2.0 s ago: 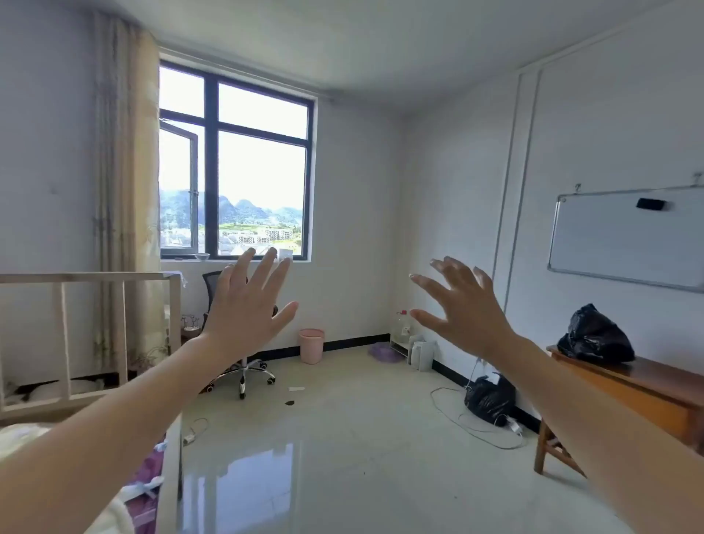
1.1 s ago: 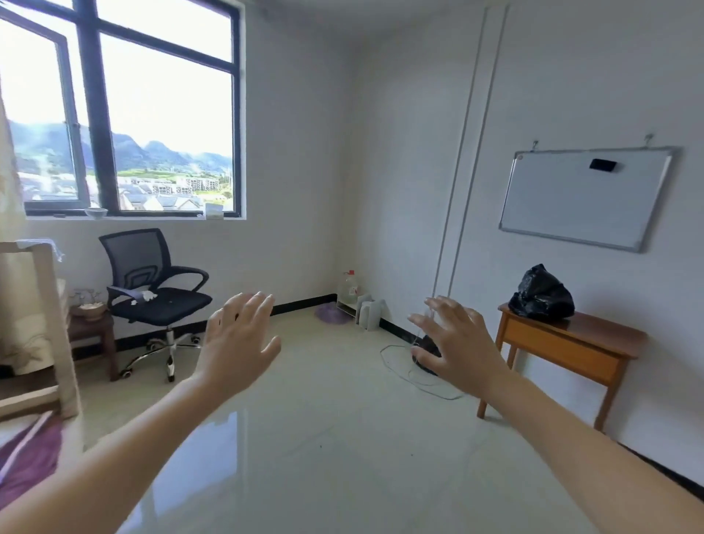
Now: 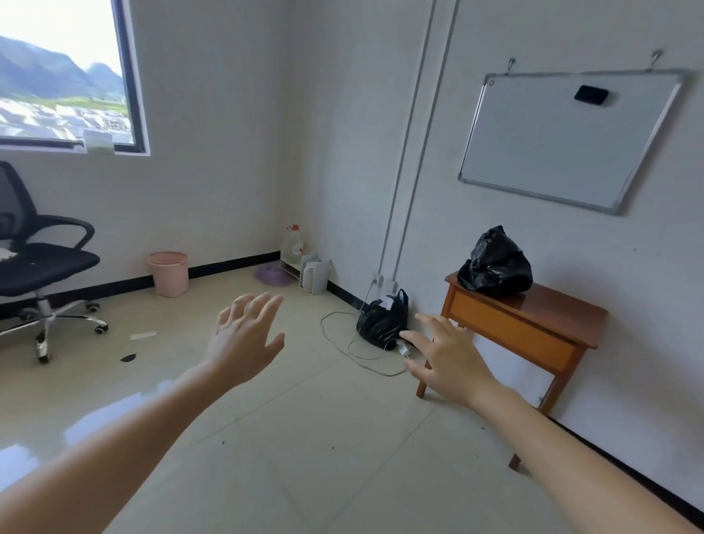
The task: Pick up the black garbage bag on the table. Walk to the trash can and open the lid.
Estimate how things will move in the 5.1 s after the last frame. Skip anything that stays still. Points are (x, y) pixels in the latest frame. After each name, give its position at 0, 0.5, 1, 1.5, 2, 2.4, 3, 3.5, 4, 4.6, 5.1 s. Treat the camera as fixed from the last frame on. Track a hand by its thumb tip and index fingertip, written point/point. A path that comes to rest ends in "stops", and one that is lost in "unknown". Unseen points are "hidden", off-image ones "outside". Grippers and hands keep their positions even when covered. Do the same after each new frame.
black garbage bag: (496, 264) (496, 264) (496, 264) (496, 264) (496, 264) (499, 263) (515, 282) (506, 284) (444, 285) (394, 307) (322, 282)
left hand: (285, 333)/(276, 297) (396, 284)/(392, 262) (458, 264)/(453, 248) (463, 261)/(456, 252) (489, 266)/(476, 260) (505, 269)/(480, 250) (520, 281)/(502, 259) (497, 269)/(494, 266) (441, 269)/(434, 266) (381, 285)/(375, 283) (303, 258)/(299, 258)
right hand: (410, 373)/(410, 350) (481, 309)/(478, 294) (523, 285)/(521, 275) (529, 270)/(529, 263) (540, 279)/(541, 270) (502, 248)/(496, 232) (528, 268)/(512, 261) (518, 262)/(513, 260) (452, 270)/(452, 262) (404, 285)/(400, 276) (320, 248)/(315, 246)

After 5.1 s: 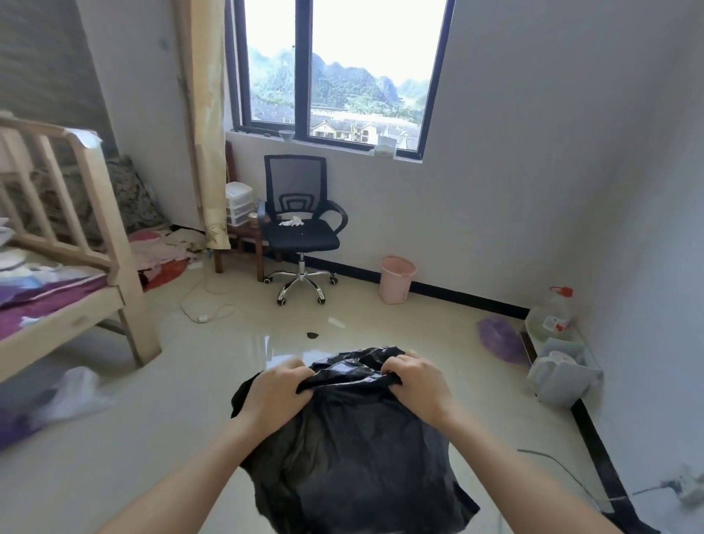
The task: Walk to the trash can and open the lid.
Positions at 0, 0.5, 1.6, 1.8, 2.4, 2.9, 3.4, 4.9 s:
black garbage bag: (354, 446) (330, 323) (390, 251) (391, 241) (399, 236) (403, 247) (392, 295) (390, 287)
left hand: (312, 381)/(314, 374) (307, 277)/(309, 277) (376, 226)/(377, 227) (380, 219)/(380, 220) (391, 221)/(391, 222) (393, 236)/(392, 237) (385, 281)/(384, 282) (386, 274)/(387, 274)
right hand: (390, 378)/(382, 367) (355, 307)/(350, 293) (407, 233)/(405, 231) (407, 224)/(406, 225) (415, 226)/(413, 226) (416, 242)/(414, 242) (404, 285)/(402, 285) (398, 278)/(396, 276)

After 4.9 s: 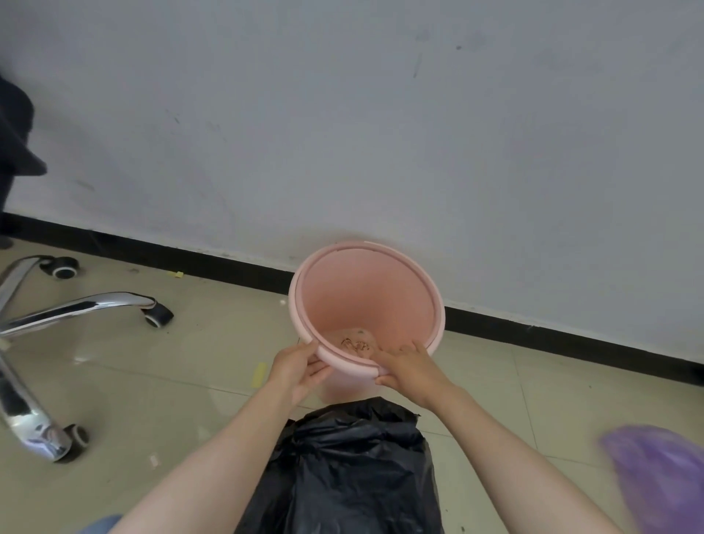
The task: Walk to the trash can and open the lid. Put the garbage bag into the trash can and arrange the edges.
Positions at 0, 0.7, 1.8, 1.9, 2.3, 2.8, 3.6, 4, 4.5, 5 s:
black garbage bag: (347, 471) (347, 471) (347, 471) (347, 471) (347, 471) outside outside (503, 514) (498, 443) (408, 435)
pink trash can ring lid: (366, 305) (383, 314) (412, 194) stops
left hand: (321, 345)/(326, 344) (308, 341)/(315, 344) (325, 349)/(315, 324) (323, 346)/(313, 323) (310, 349)/(290, 327) (308, 459)/(292, 419) (358, 479)/(354, 475) (479, 458)/(455, 466) (394, 325)/(386, 349) (288, 381)/(279, 369)
right hand: (376, 371)/(364, 351) (356, 377)/(346, 333) (448, 190)/(439, 146) (449, 206)/(439, 164) (439, 250)/(433, 208) (386, 472)/(379, 452) outside/(415, 513) (586, 485)/(567, 471) (508, 307)/(505, 283) (513, 362)/(575, 341)

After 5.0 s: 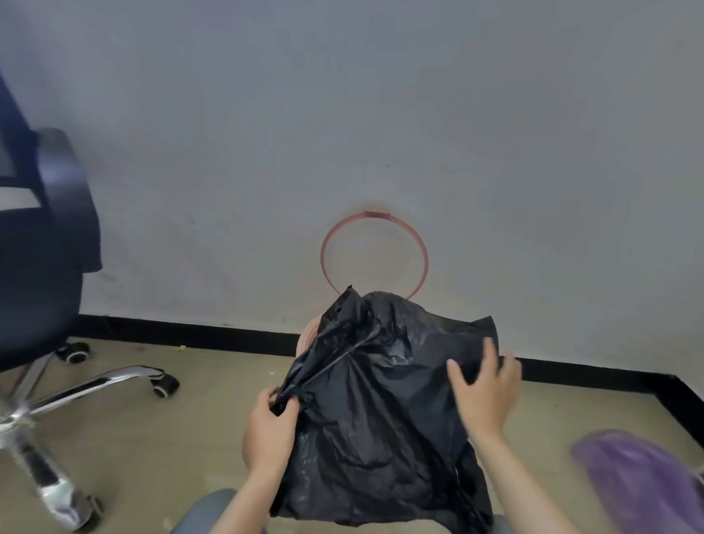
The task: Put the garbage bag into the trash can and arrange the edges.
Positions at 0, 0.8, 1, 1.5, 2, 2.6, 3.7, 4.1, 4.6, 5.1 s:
black garbage bag: (380, 410) (452, 413) (430, 423) (388, 388) (382, 395) (358, 378) (356, 366) (368, 367) (361, 364) (358, 335)
left hand: (295, 394)/(287, 389) (372, 344)/(369, 333) (369, 362)/(334, 335) (367, 358)/(337, 322) (355, 387)/(335, 373) (348, 359)/(320, 332) (331, 330)/(337, 315) (332, 370)/(307, 338) (316, 378)/(295, 342) (270, 356)/(275, 342)
right hand: (450, 362)/(488, 341) (475, 317)/(462, 304) (424, 346)/(424, 320) (372, 364)/(375, 323) (365, 367)/(361, 355) (406, 381)/(398, 392) (397, 383)/(383, 368) (385, 383)/(382, 375) (378, 383)/(380, 373) (420, 308)/(416, 317)

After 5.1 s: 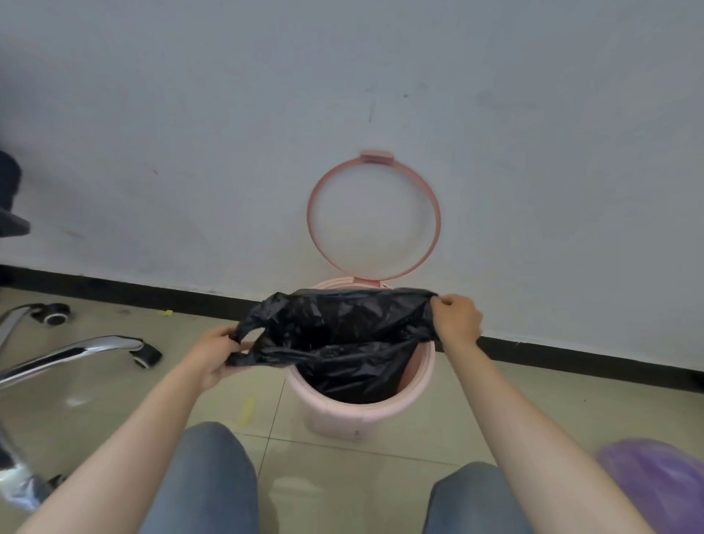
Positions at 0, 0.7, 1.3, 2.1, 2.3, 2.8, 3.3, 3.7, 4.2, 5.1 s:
black garbage bag: (347, 341) (350, 329) (350, 312) (357, 312) (367, 319) (360, 344) (360, 336) (365, 341) (366, 338) (352, 340)
left hand: (240, 351)/(251, 331) (212, 294)/(194, 284) (328, 346)/(327, 353) (287, 316)/(314, 302) (291, 351)/(322, 348) (298, 427)/(299, 436) (385, 406)/(382, 368) (356, 447)/(374, 397) (393, 408)/(381, 391) (378, 455)/(375, 407)
right hand: (436, 299)/(429, 310) (413, 356)/(416, 352) (465, 345)/(456, 297) (451, 305)/(443, 296) (447, 373)/(462, 357) (460, 432)/(450, 417) (445, 406)/(435, 395) (410, 407)/(409, 378) (418, 403)/(402, 368) (405, 348)/(423, 323)

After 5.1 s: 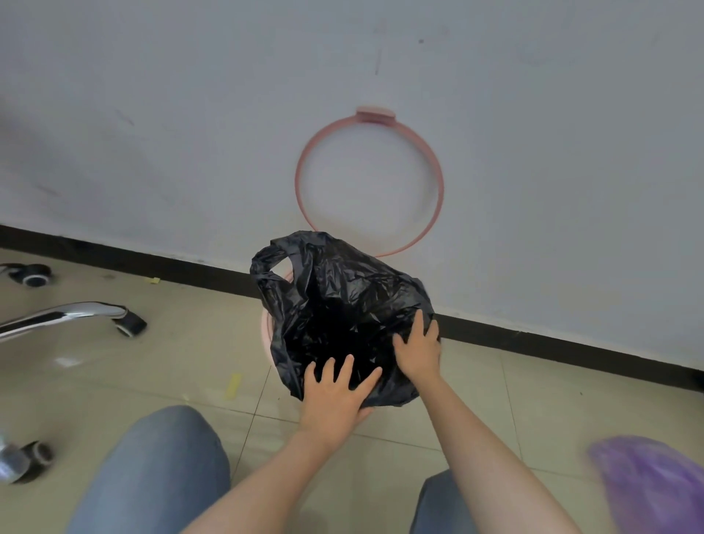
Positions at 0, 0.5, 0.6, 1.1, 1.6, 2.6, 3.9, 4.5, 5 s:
black garbage bag: (344, 322) (345, 324) (346, 324) (337, 330) (339, 326) (328, 344) (330, 342) (354, 380) (360, 381)
left hand: (364, 444)/(364, 394) (308, 321)/(279, 288) (279, 323)/(252, 300) (245, 341)/(252, 344) (282, 330)/(277, 317) (259, 315)/(236, 314) (268, 313)/(263, 271) (290, 337)/(293, 292) (292, 339)/(297, 293)
right hand: (401, 333)/(422, 307) (406, 346)/(421, 303) (408, 345)/(423, 303) (406, 347)/(421, 305) (403, 345)/(417, 303) (402, 345)/(405, 297) (391, 334)/(408, 294) (386, 322)/(397, 306) (387, 299)/(400, 301)

